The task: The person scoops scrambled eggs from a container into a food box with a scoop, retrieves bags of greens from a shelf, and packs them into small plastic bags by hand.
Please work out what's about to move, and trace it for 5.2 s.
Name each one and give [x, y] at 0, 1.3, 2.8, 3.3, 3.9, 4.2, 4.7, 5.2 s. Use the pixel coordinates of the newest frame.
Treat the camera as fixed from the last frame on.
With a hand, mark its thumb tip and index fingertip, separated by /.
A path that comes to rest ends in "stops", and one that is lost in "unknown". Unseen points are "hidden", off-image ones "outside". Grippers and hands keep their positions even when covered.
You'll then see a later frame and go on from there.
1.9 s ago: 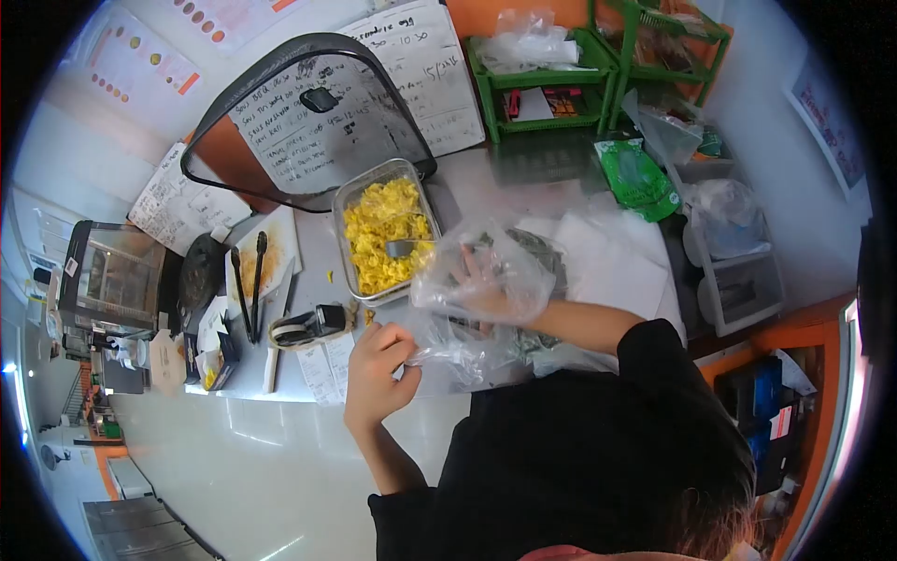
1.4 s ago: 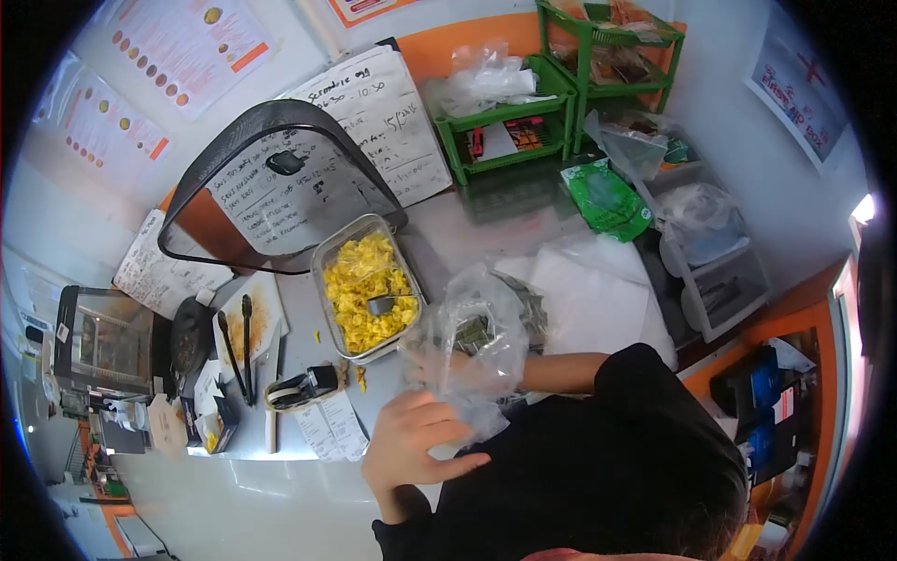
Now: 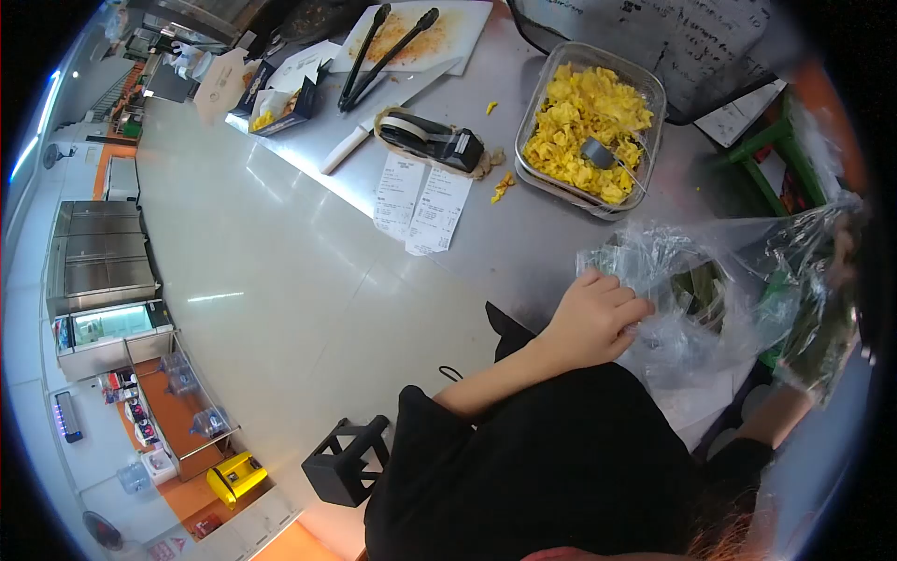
large clear plastic carrier bag: [687, 302] [680, 298] [712, 296] [700, 314] stops
bunch of green herb packets: [820, 323] hidden [831, 162] [822, 165] stops
small zip bag of green herbs: hidden hidden hidden [748, 325] [714, 282] [665, 318] [634, 325] [613, 351]
left hand: [624, 325]/[647, 308] [672, 362]/[685, 341] [625, 405]/[673, 378] [753, 344]/[767, 254] [683, 237]/[688, 237] [688, 333]/[680, 323] [642, 328]/[641, 323] [634, 335]/[629, 346]
right hand: [827, 251]/[839, 231] [759, 335]/[731, 295] unknown

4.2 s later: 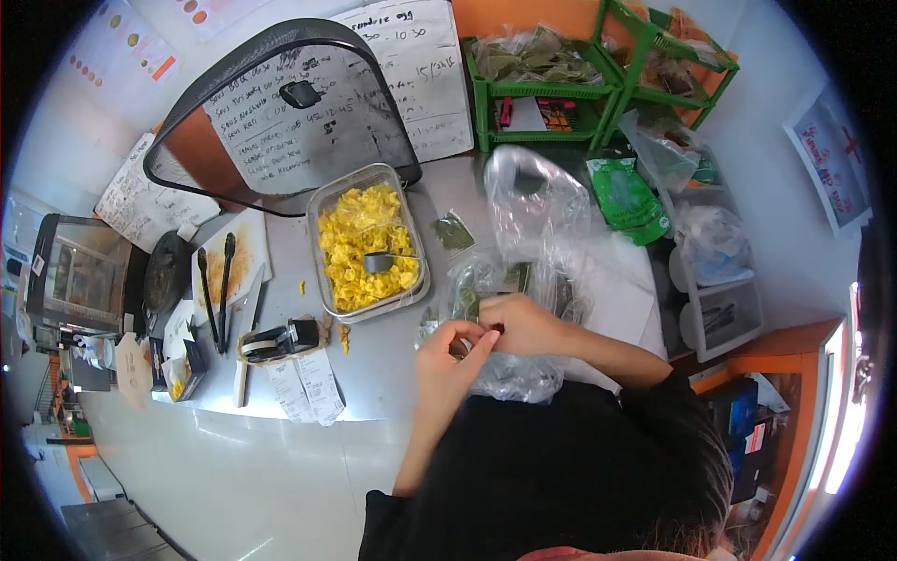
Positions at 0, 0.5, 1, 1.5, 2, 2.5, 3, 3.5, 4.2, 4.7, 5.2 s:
small zip bag of green herbs: [476, 334] [469, 357] [468, 387] [462, 339] [411, 322] [392, 320] stops
small zip bag of green herbs: [451, 230] [451, 230] [451, 230] [451, 230] [445, 232] [443, 245] [442, 361] hidden hidden [445, 388] [448, 400]
left hand: [483, 333]/[475, 331] [466, 356]/[468, 352] [472, 364]/[475, 373] [476, 363]/[452, 332] [392, 330]/[392, 328] [375, 342]/[356, 335] [466, 364]/[444, 355] [460, 373]/[452, 366] [451, 375]/[444, 381] [440, 379]/[443, 388] [441, 391]/[444, 403]
right hand: [483, 344]/[491, 330] [475, 361]/[486, 352] [484, 359]/[491, 352] [481, 345]/[491, 339] [455, 246]/[455, 242] [453, 241]/[460, 243] [447, 349]/[452, 347] [449, 360]/[456, 356] [459, 378]/[461, 367] [454, 388]/[457, 379] [451, 393]/[456, 386]

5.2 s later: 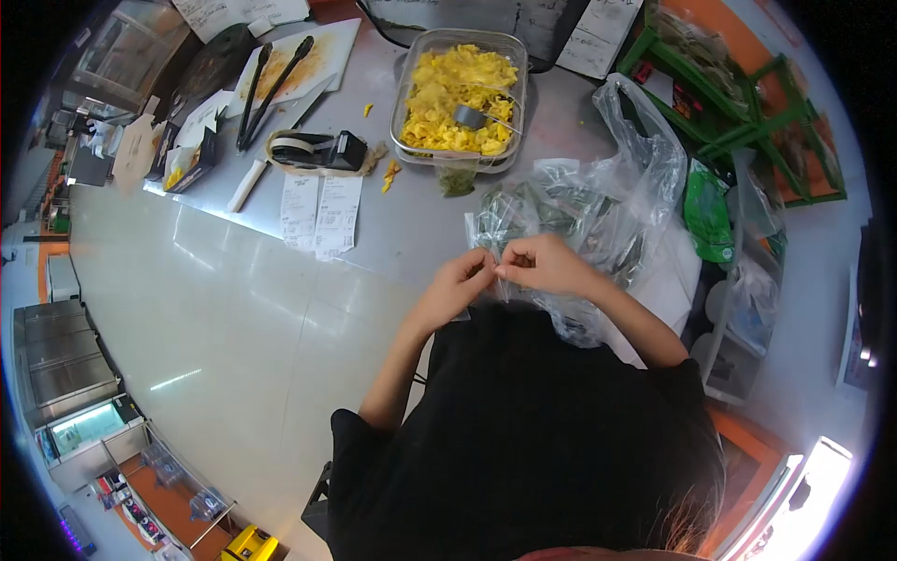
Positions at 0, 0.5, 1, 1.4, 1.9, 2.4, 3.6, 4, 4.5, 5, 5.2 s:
small zip bag of green herbs: [455, 178] [455, 178] [458, 180] [458, 185] [462, 197] [459, 215] [433, 203] [432, 200] [433, 194] stops
small zip bag of green herbs: [500, 280] [498, 225] [483, 154] [463, 153] [469, 181] [472, 203] [429, 178] [424, 176] [426, 163] [429, 171] [432, 168]
left hand: [495, 267]/[490, 283] [495, 226]/[489, 227] [447, 166]/[447, 156] [440, 177]/[446, 164] [446, 196]/[453, 184] [448, 209]/[456, 198] [453, 199]/[415, 182] [452, 194]/[413, 181] [451, 191]/[414, 177] stops
right hand: [505, 275]/[511, 272] [518, 248]/[494, 197] [493, 161]/[490, 148] [471, 161]/[467, 148] [474, 188]/[471, 180] [473, 209]/[483, 205] [430, 192]/[409, 158] [424, 183]/[416, 168] [420, 165]/[423, 147] [433, 174]/[429, 155] [437, 173]/[429, 156]

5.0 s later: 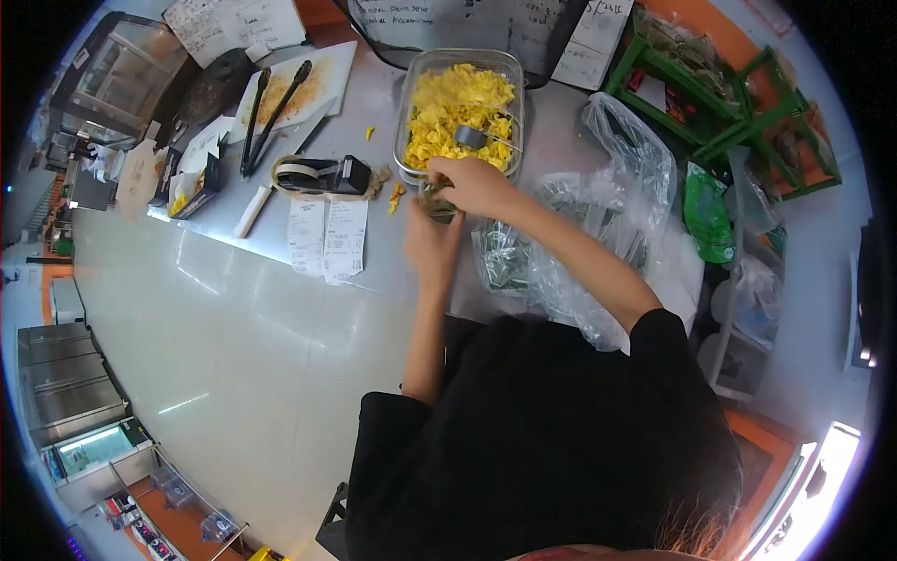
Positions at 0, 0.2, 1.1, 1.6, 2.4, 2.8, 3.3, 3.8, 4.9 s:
small zip bag of green herbs: [436, 194] [438, 191] [439, 199] [448, 196] [453, 198] [447, 205] [443, 200] [449, 200] [454, 195]
left hand: [461, 209]/[421, 195] [460, 207]/[420, 193] [454, 214]/[419, 189] [446, 218]/[428, 204] [469, 226]/[427, 201] [470, 223]/[432, 204] [471, 219]/[431, 203] [472, 219]/[436, 200] [472, 211]/[436, 194]
right hand: [439, 196]/[434, 178] [443, 195]/[434, 178] [435, 189]/[428, 181] [454, 195]/[448, 188] [449, 211]/[458, 198] [442, 191]/[443, 182] [446, 193]/[441, 191] [450, 192]/[448, 186] [453, 187]/[448, 180]

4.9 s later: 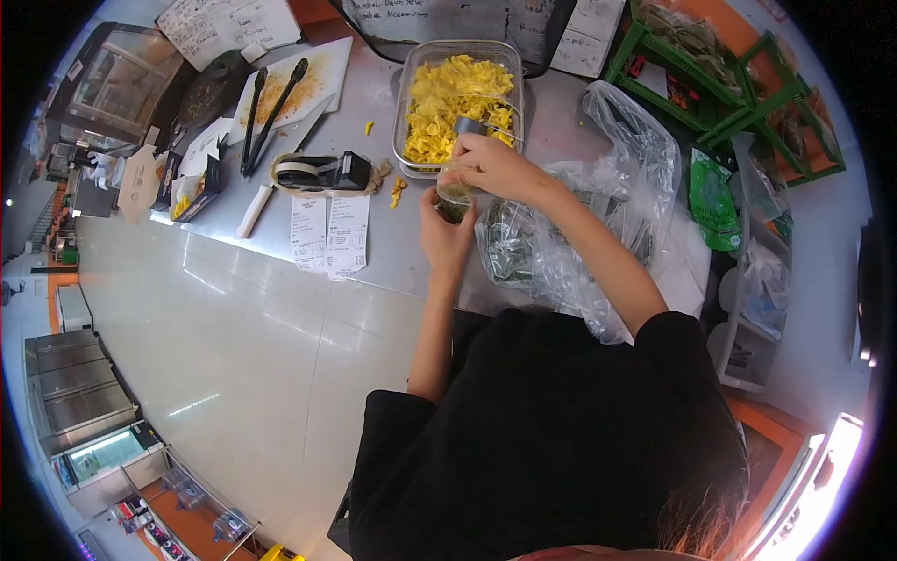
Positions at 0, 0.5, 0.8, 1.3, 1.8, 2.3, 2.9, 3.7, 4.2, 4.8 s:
small zip bag of green herbs: [451, 210] [453, 211] [464, 215] [468, 209] [467, 213] [470, 216] [587, 213] [591, 244] [591, 250] [590, 234]
small zip bag of green herbs: [454, 187] [459, 192] [458, 193] [457, 188] [455, 185] [528, 137] [696, 236] stops
left hand: [473, 202]/[437, 187] [474, 209]/[451, 197] [467, 207]/[454, 200] [453, 208]/[453, 205] [451, 210]/[454, 204] [450, 205]/[458, 208] [580, 188]/[580, 202] [589, 278]/[587, 269] [585, 281]/[580, 271] [586, 257]/[586, 252]
right hand: [453, 179]/[448, 172] [462, 179]/[453, 176] [469, 180]/[449, 174] [458, 172]/[452, 170] [466, 171]/[455, 165] [558, 138]/[546, 124] [703, 243]/[719, 226] [626, 234]/[626, 227] [623, 232]/[622, 227] [618, 213]/[616, 207]

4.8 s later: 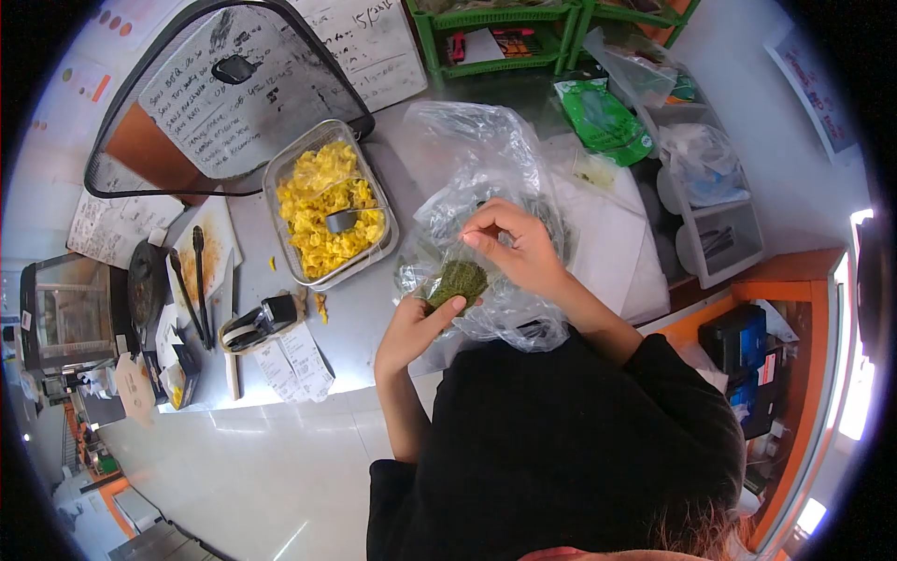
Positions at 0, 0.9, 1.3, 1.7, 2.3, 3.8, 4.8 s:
small zip bag of green herbs: [457, 278] [434, 282] [427, 288] [432, 327] [336, 366] [344, 365] [375, 337]
left hand: [465, 300]/[470, 289] [438, 297]/[441, 303] [435, 301]/[440, 298] [444, 341]/[441, 322] [330, 367]/[337, 360] [327, 372]/[344, 366] [361, 348]/[347, 341]
right hand: [469, 243]/[466, 236] [468, 261]/[464, 250] [467, 269]/[466, 261] [452, 295]/[461, 301] [346, 342]/[356, 343] [334, 347]/[333, 344] [383, 335]/[383, 331]

